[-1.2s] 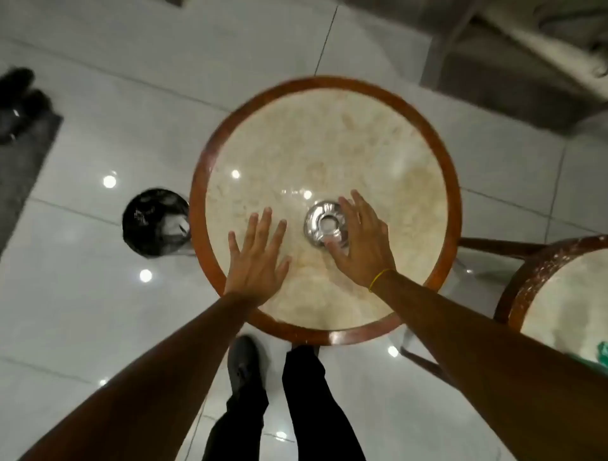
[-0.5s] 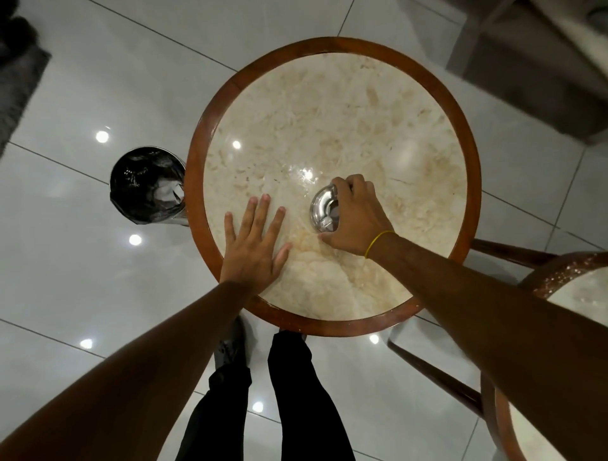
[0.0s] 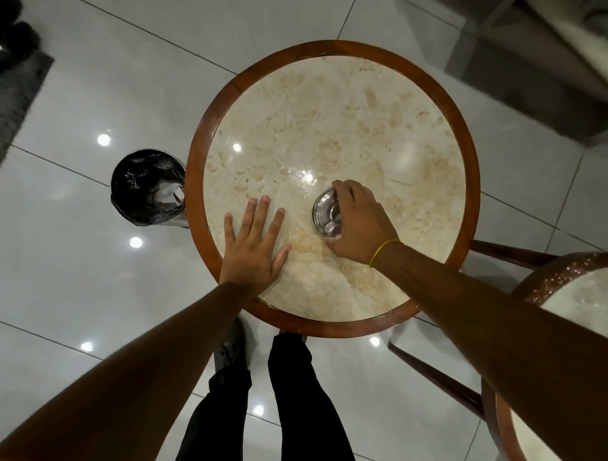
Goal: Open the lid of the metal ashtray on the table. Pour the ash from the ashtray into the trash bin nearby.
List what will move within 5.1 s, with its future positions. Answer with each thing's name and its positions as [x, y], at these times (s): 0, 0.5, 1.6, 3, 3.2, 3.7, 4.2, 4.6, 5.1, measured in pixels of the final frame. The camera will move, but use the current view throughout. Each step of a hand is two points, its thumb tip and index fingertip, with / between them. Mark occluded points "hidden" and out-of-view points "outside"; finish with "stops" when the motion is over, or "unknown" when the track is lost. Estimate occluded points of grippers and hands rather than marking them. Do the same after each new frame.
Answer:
round metal ashtray lid: [337, 211] [391, 207] [409, 219] stops
round metal ashtray bowl: [335, 214] [335, 214] [336, 213] [120, 164] [111, 170] [104, 176] [105, 184] [105, 180] [130, 161]
left hand: [287, 242]/[277, 206] [288, 243]/[276, 205] [286, 244]/[276, 206] [283, 243]/[271, 210] stops
right hand: [325, 240]/[337, 185] [370, 227]/[406, 177] [352, 227]/[357, 220] [122, 157]/[108, 149] [114, 166]/[98, 158] [109, 175]/[94, 169] [106, 183]/[93, 177] [103, 177]/[90, 173] [118, 157]/[109, 141]

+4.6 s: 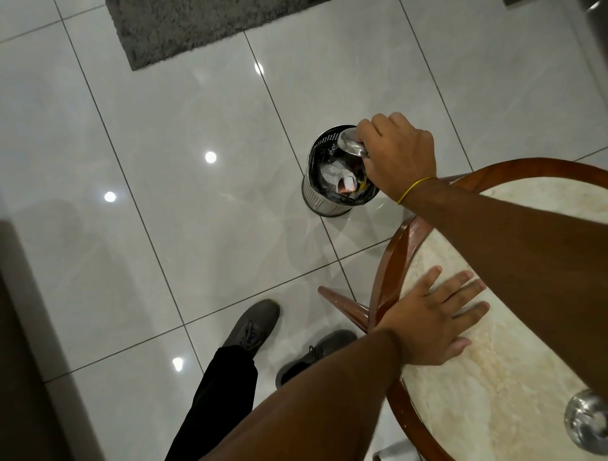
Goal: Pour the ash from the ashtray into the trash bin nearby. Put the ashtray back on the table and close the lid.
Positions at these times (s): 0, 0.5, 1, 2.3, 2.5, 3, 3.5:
round metal ashtray lid: [594, 421] [594, 421] hidden [596, 418] [583, 408] [593, 415] [533, 374]
round metal ashtray bowl: [357, 143] [389, 145] [453, 177] [518, 368] stops
left hand: [461, 338]/[472, 300] [461, 337]/[470, 298] [469, 337]/[487, 297] stops
right hand: [375, 145]/[368, 133] [405, 141]/[411, 123] [477, 205]/[498, 182] [602, 437]/outside [570, 420]/outside [579, 416]/outside [526, 390]/[576, 368]

